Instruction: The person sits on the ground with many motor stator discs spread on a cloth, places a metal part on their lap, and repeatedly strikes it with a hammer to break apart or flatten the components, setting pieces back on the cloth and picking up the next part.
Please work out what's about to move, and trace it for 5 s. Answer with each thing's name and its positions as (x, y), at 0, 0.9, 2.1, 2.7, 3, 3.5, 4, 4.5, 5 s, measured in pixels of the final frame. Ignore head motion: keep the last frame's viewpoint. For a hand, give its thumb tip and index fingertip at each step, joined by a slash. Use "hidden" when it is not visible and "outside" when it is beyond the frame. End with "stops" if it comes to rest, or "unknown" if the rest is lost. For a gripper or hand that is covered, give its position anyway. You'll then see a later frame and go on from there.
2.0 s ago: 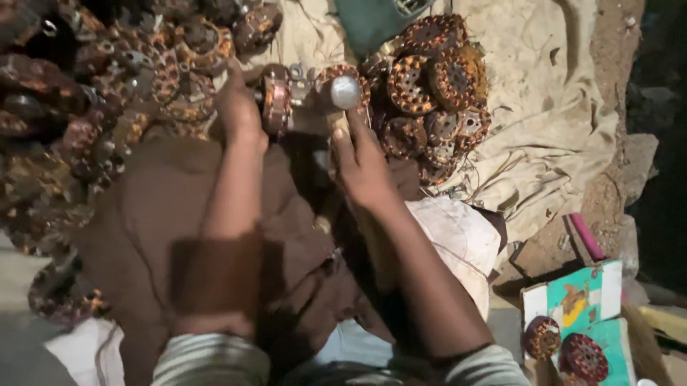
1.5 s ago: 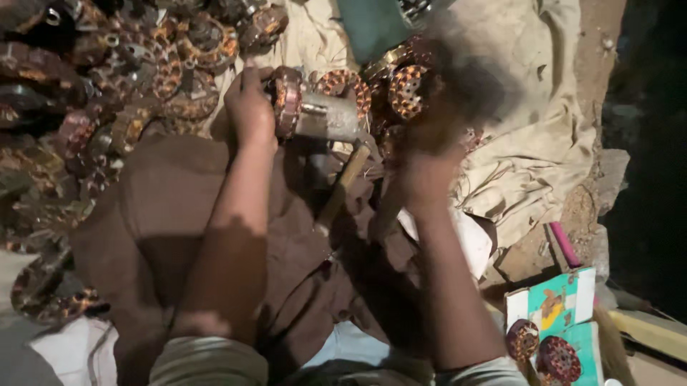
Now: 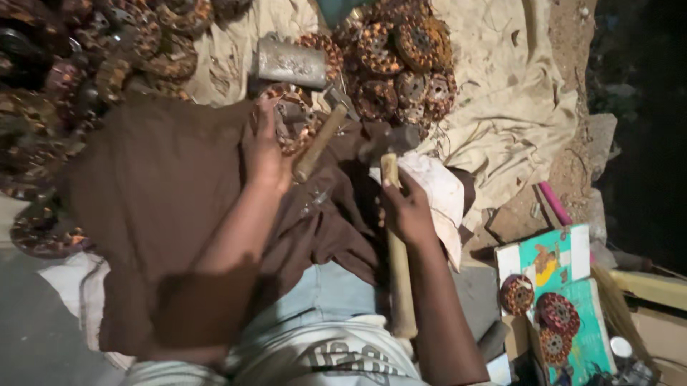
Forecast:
large wooden-handled hammer: (395, 214) (363, 204) (373, 185) (362, 176) stops
copper-wound stator disc: (286, 118) (312, 121) (294, 98) (339, 149) (327, 133) (326, 127) (288, 100) (196, 70) (280, 98)
left hand: (260, 104)/(269, 96) (296, 107)/(300, 97) (260, 85)/(283, 75) (298, 113)/(341, 117) (298, 116)/(320, 104) (298, 115)/(316, 89) (270, 93)/(277, 60) (174, 67)/(181, 43) (232, 87)/(267, 51)
right hand: (385, 183)/(386, 165) (358, 183)/(371, 144) (367, 164)/(381, 140) (340, 168)/(360, 148) (304, 163)/(327, 134) (326, 152)/(338, 139) (305, 144)/(298, 125) (313, 186)/(310, 179) (302, 135)/(307, 111)

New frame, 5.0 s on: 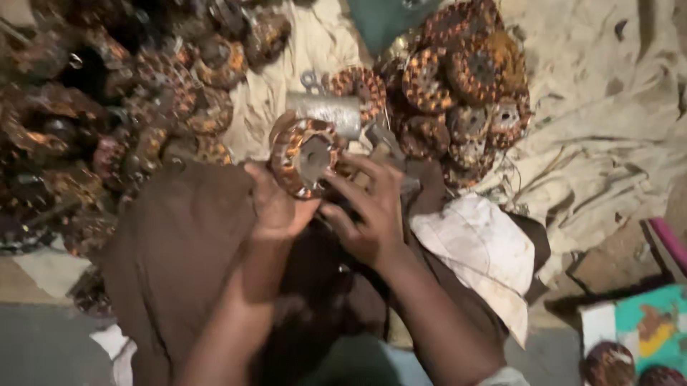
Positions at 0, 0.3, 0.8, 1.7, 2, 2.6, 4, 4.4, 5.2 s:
copper-wound stator disc: (308, 158) (322, 163) (326, 167) (514, 113) stops
short steel pipe: (330, 179) (330, 179) (330, 179) (330, 179) (330, 174) (344, 170) (322, 116) (322, 113) (320, 108)
steel shaft with bearing: (340, 161) (340, 161) (340, 161) (340, 161) hidden hidden hidden (335, 189) (365, 174)
left hand: (247, 168)/(291, 112) (301, 178)/(316, 121) (350, 186)/(307, 125) (257, 128)/(265, 123) (279, 129)/(284, 128) (302, 135)/(307, 137) (325, 139)/(307, 98) (339, 147)/(310, 82) (295, 126)/(254, 102)
right hand: (329, 201)/(334, 177) (326, 201)/(329, 191) (360, 175)/(356, 177) (357, 168)/(375, 138) (324, 201)/(339, 151) (331, 185)/(342, 157) (346, 206)/(339, 191) (343, 202)/(340, 172) (366, 181)/(357, 166)

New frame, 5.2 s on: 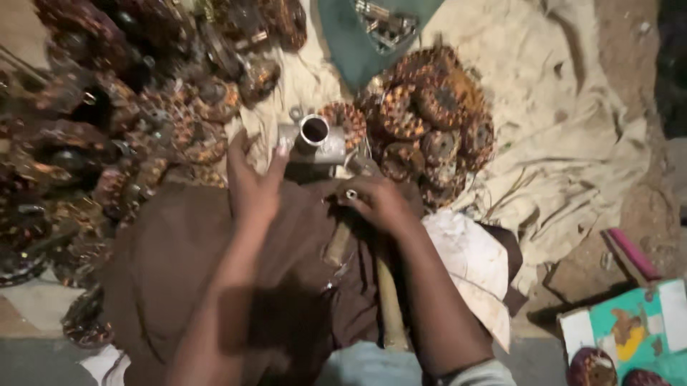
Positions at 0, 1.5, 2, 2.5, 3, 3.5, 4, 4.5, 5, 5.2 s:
copper-wound stator disc: (258, 80) (258, 80) (258, 80) (258, 80) (258, 80) (258, 80) (256, 82) (253, 145) (261, 232) (275, 220)
short steel pipe: (311, 136) (311, 136) (311, 136) (311, 136) (311, 136) (311, 136) (311, 136) (311, 136) (315, 200) (320, 203)
steel shaft with bearing: (351, 196) (312, 239) (343, 212) (372, 160) outside hidden hidden hidden hidden hidden
left hand: (286, 153)/(249, 134) (296, 223)/(288, 202) (320, 244)/(311, 206) (308, 213)/(296, 187) (298, 205)/(293, 191) (262, 116)/(251, 102) (266, 82)/(261, 79) (221, 139)/(240, 127) (254, 234)/(272, 240) (248, 218)/(275, 209)
right hand: (352, 203)/(343, 188) (360, 234)/(374, 205) (342, 236)/(342, 213) (348, 154)/(353, 142) (415, 30)/outside (387, 178)/(392, 163) (382, 190)/(386, 183) (375, 190)/(379, 171) (313, 205)/(321, 175) (321, 187)/(322, 174)

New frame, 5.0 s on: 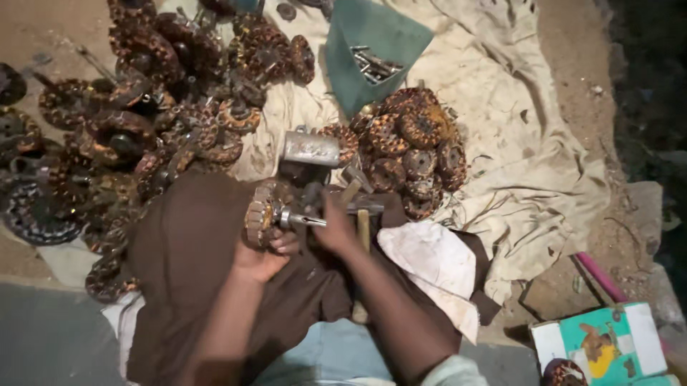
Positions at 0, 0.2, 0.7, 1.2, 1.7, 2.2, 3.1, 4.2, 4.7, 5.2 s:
large wooden-handled hammer: (363, 241) (363, 241) (363, 241) (363, 241) (363, 241) (363, 241) (363, 241) (437, 177) (402, 167) (423, 121)
copper-wound stator disc: (265, 214) (277, 210) (281, 205) (292, 200) (292, 184) (326, 154) (329, 141) (334, 135) stops
short steel pipe: (312, 198) (316, 199) (326, 201) (340, 203) (314, 197) hidden hidden hidden hidden hidden
left hand: (260, 214)/(274, 221) (256, 204)/(278, 200) (244, 198)/(276, 187) (270, 199)/(273, 190) (290, 206)/(274, 188) (347, 196)/(315, 149) (341, 163)/(326, 119) (349, 160)/(328, 109) (341, 157)/(332, 111) (346, 160)/(328, 110)
right hand: (310, 208)/(318, 184) (318, 192)/(320, 183) (316, 195)/(334, 195) (337, 225)/(360, 196) (308, 226)/(325, 190) (322, 199)/(327, 173) (330, 173)/(332, 150) (442, 145)/(444, 125) (391, 148)/(415, 108) (426, 113)/(441, 102)

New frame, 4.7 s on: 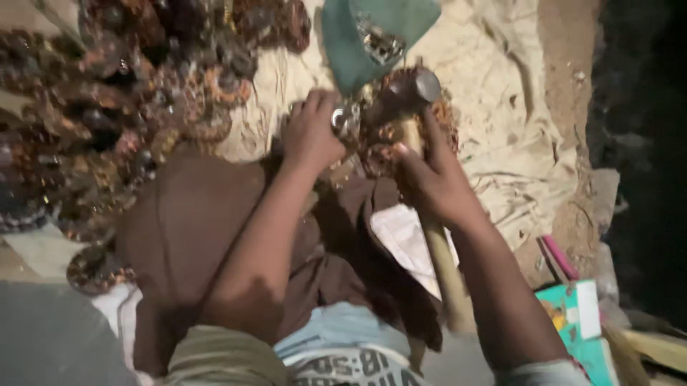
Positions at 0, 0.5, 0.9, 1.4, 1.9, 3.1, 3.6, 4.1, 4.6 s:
large wooden-handled hammer: (421, 177) (455, 142) (541, 131) (453, 150) (426, 194) (391, 177) (388, 173) (389, 159) (419, 151)
right hand: (403, 148)/(428, 105) (448, 122)/(461, 107) (520, 121)/(573, 80) (441, 142)/(459, 87) (409, 159)/(426, 119) (374, 140)/(403, 103) (370, 151)/(400, 101) (379, 130)/(414, 86) (404, 132)/(428, 101)

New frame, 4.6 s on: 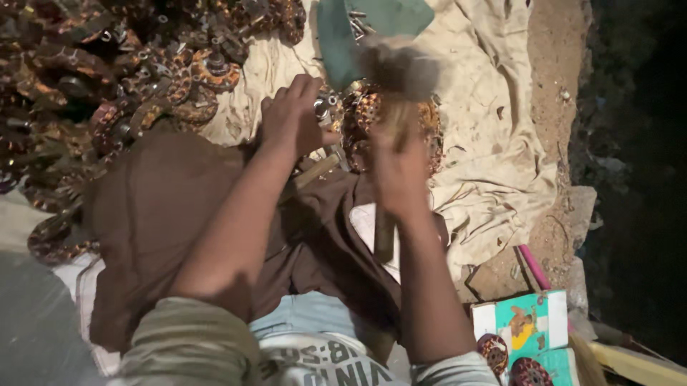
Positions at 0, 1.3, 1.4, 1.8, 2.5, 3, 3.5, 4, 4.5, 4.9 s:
large wooden-handled hammer: (395, 139) (365, 164) (385, 145) (361, 164) (364, 179) (360, 192) (355, 221) (328, 207) stops
copper-wound stator disc: (321, 113) (315, 114) (318, 113) (317, 115) (314, 114) (316, 115) (315, 112) (317, 113) (292, 140) (267, 196)
left hand: (332, 138)/(316, 81) (322, 135)/(316, 80) (323, 132)/(316, 78) (325, 136)/(315, 80) (317, 132)/(313, 77) (326, 139)/(313, 80) (331, 136)/(308, 79) (318, 142)/(311, 77) (302, 163)/(293, 108) (219, 175)/(284, 165)
right hand: (384, 123)/(410, 95) (359, 132)/(378, 105) (381, 129)/(400, 98) (375, 142)/(394, 117) (357, 139)/(370, 108) (362, 165)/(363, 148) (357, 191)/(363, 185) (327, 196)/(350, 179) (329, 198)/(351, 180) (333, 203)/(349, 184)

